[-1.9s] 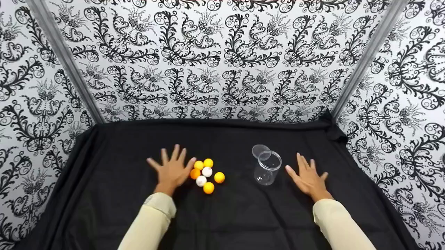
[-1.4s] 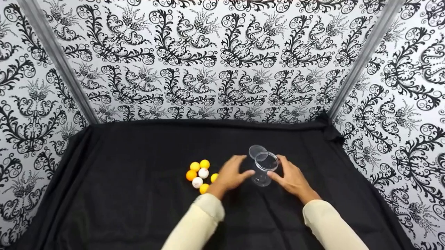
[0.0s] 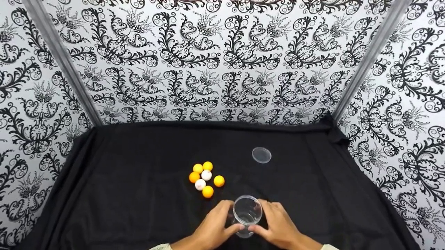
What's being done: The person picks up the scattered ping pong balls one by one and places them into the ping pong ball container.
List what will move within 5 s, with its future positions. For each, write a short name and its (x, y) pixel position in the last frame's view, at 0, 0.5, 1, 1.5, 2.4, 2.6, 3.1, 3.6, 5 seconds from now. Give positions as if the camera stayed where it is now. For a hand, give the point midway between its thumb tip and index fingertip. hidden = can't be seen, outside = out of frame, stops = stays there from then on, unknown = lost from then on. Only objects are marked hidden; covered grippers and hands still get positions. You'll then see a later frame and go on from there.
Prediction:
orange ping pong ball: (208, 192) (208, 192) (209, 193) (210, 193) (224, 189) (230, 193) (248, 212) stops
left hand: (242, 218) (232, 216) (212, 193) (211, 194) (226, 192) (233, 195) (252, 214) stops

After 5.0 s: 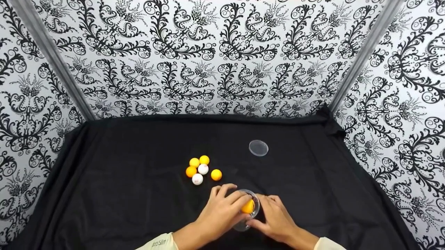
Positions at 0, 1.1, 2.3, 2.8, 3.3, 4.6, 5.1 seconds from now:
orange ping pong ball: (248, 206) (246, 216) stops
orange ping pong ball: (216, 175) (216, 175) (216, 175) (217, 174) (217, 174) (230, 174) (238, 186)
left hand: (252, 210) (251, 209) (221, 172) (219, 176) (218, 175) (231, 176) (240, 189)

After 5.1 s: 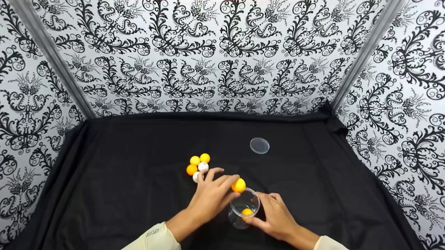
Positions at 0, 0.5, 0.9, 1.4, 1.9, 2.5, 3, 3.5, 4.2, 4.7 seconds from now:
orange ping pong ball: (238, 185) (241, 195) (241, 198) (240, 198) (237, 205) stops
white ping pong ball: (197, 177) (197, 177) (197, 177) (197, 177) (197, 177) (197, 177) (198, 178) (200, 178) (199, 179) (211, 182)
left hand: (240, 187) (242, 197) (242, 200) (242, 200) (242, 200) (240, 197) (216, 179) (205, 179) (203, 180) (214, 183)

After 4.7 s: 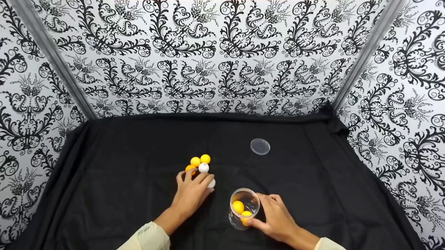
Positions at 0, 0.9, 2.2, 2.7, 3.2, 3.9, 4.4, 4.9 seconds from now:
white ping pong ball: (211, 183) (241, 201) (240, 202) (240, 202) (237, 215) stops
left hand: (214, 184) (245, 203) (246, 203) (245, 204) (245, 204) (246, 203) (235, 179) (216, 167)

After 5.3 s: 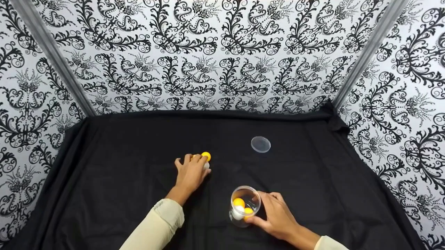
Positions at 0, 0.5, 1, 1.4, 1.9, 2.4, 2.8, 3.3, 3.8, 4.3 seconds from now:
white ping pong ball: (206, 165) (206, 167) (207, 167) (213, 166) (224, 172) (241, 186) (248, 196) (249, 196) (249, 195) (248, 202)
left hand: (209, 165) (208, 169) (208, 169) (216, 167) (228, 174) (245, 188) (251, 198) stops

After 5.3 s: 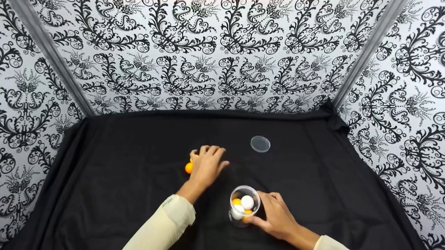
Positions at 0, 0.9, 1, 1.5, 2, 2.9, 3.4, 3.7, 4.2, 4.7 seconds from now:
orange ping pong ball: hidden (206, 159) (206, 159) (206, 159) (215, 155) (237, 184) (239, 194) (239, 194) (238, 198) (238, 198)
left hand: (228, 158) (209, 159) (209, 160) (209, 159) (219, 155) (243, 186) (245, 197) stops

